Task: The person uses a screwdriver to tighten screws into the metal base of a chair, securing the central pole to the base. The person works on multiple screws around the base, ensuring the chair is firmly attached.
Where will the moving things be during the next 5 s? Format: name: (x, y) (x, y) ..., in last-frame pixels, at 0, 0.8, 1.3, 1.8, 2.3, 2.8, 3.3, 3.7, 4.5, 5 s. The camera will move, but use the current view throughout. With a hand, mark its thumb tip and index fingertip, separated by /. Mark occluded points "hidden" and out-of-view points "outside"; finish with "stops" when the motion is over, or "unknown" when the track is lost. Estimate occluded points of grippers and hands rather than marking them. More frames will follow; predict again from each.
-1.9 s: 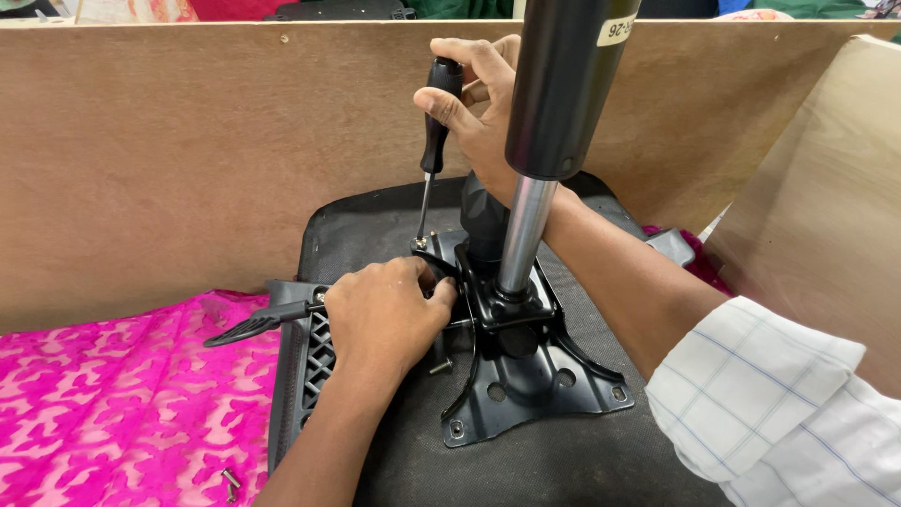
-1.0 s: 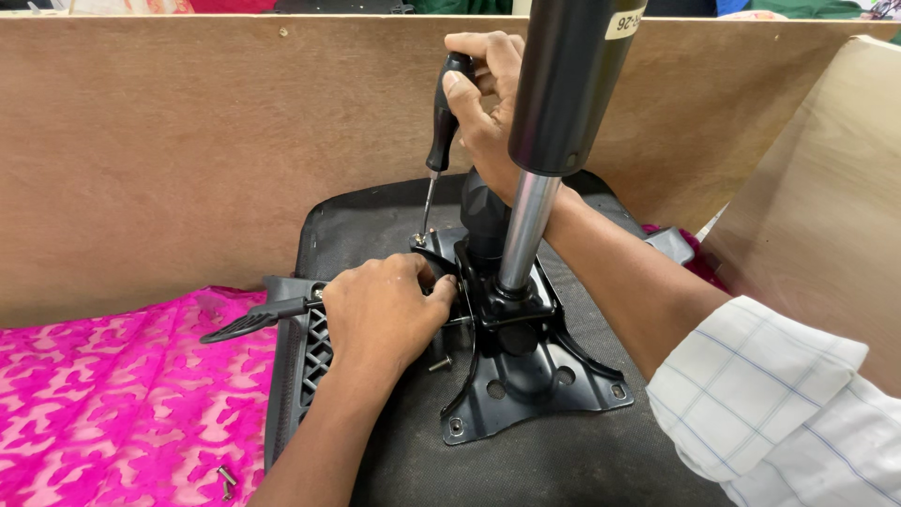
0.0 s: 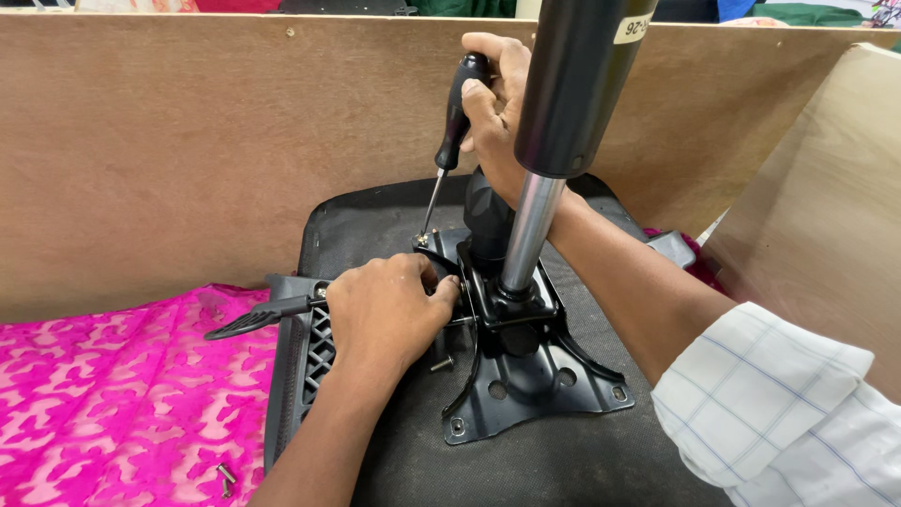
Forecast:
black-handled screwdriver: (450, 142) (442, 138) (434, 137) (429, 140) (431, 140) (435, 140) (438, 140) stops
right hand: (465, 81)/(470, 31) (436, 80)/(451, 42) (403, 95)/(436, 41) (407, 94)/(421, 36) (411, 91)/(430, 43) (414, 91)/(433, 39) (426, 81)/(442, 39) (454, 78)/(454, 31) (435, 84)/(445, 39) (445, 80)/(453, 39)

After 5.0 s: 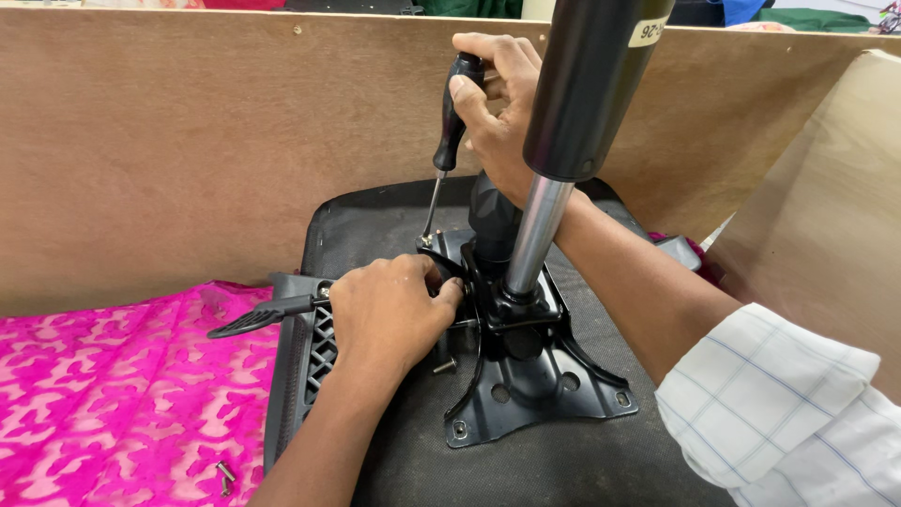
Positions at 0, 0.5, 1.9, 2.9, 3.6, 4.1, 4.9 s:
right hand: (452, 78)/(461, 37) (459, 70)/(464, 43) (439, 82)/(463, 45) (444, 87)/(466, 48) (446, 85)/(470, 47) (447, 86)/(455, 37) (427, 76)/(439, 30)

